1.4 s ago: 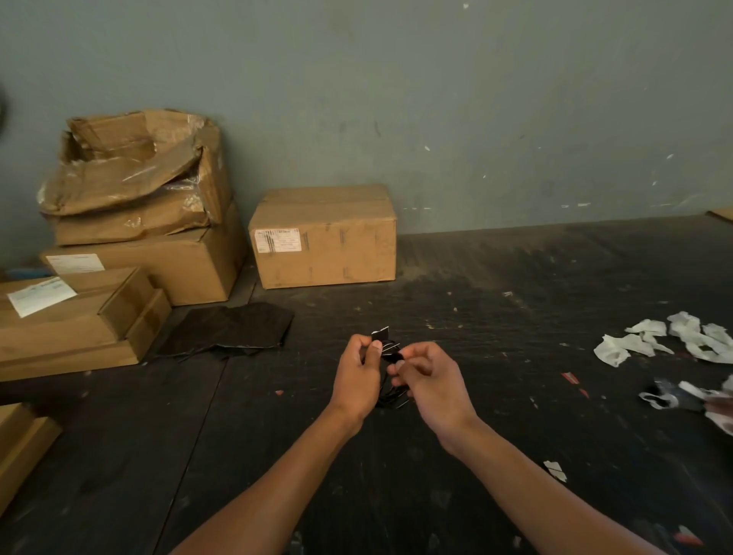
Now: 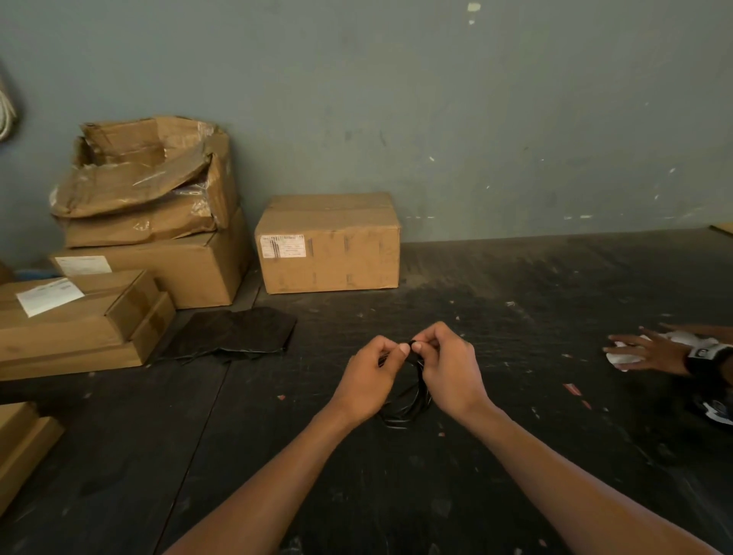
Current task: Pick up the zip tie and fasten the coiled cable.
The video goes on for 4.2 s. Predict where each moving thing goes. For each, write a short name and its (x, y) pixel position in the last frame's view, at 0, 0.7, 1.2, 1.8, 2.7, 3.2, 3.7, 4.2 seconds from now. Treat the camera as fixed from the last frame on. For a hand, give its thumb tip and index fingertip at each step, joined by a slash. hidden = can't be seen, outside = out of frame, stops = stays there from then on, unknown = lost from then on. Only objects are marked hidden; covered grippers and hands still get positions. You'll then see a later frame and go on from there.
coiled black cable: (404, 387) (396, 330) (384, 350) (414, 381) (420, 440) (412, 418) (412, 413) (401, 408)
black zip tie strap: hidden hidden hidden (556, 489) (486, 437) (427, 387) (424, 381) (408, 376)
left hand: (406, 343)/(408, 356) (368, 323)/(386, 316) (357, 327)/(358, 328) (403, 354)/(412, 348) (412, 400)/(437, 390) (415, 376)/(425, 395) (413, 366)/(422, 386) (402, 360)/(407, 380)
right hand: (419, 344)/(414, 341) (436, 333)/(430, 326) (419, 372)/(413, 365) (505, 427)/(501, 417) (499, 448)/(495, 433) (436, 393)/(431, 383) (432, 384)/(421, 363) (419, 376)/(412, 375)

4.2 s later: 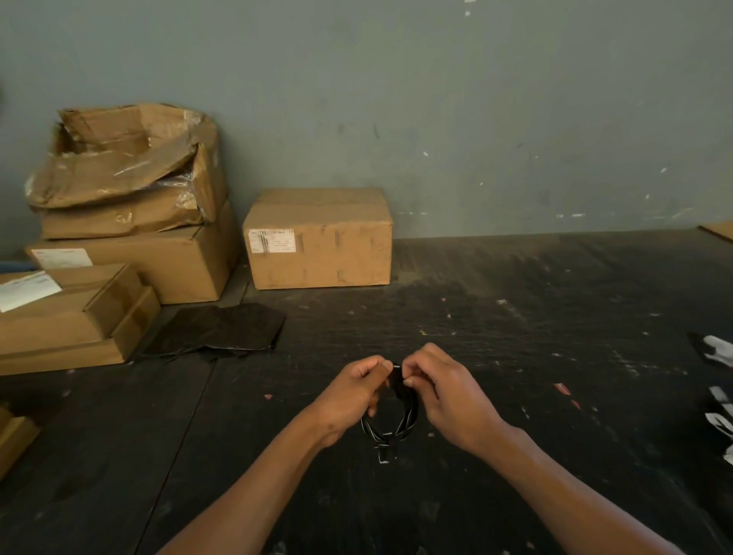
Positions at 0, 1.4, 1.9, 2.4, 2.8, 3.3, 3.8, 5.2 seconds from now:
coiled black cable: (389, 412) (377, 379) (394, 379) (393, 369) (383, 376) (393, 382) (391, 404) (366, 418)
black zip tie strap: (396, 380) (381, 385) (380, 366) (379, 348) (379, 355) (393, 357) (401, 375) (384, 415)
left hand: (391, 362)/(396, 383) (368, 349)/(370, 332) (389, 365)/(389, 361) (383, 360)/(385, 359) (374, 361)/(381, 361) (390, 366)/(399, 364) (393, 378)/(400, 378) (354, 427)/(341, 398)
right hand: (408, 378)/(401, 378) (389, 395)/(389, 387) (389, 378)/(392, 373) (395, 371)/(398, 358) (388, 382)/(384, 361) (403, 361)/(397, 354) (406, 369)/(400, 366) (382, 428)/(386, 403)

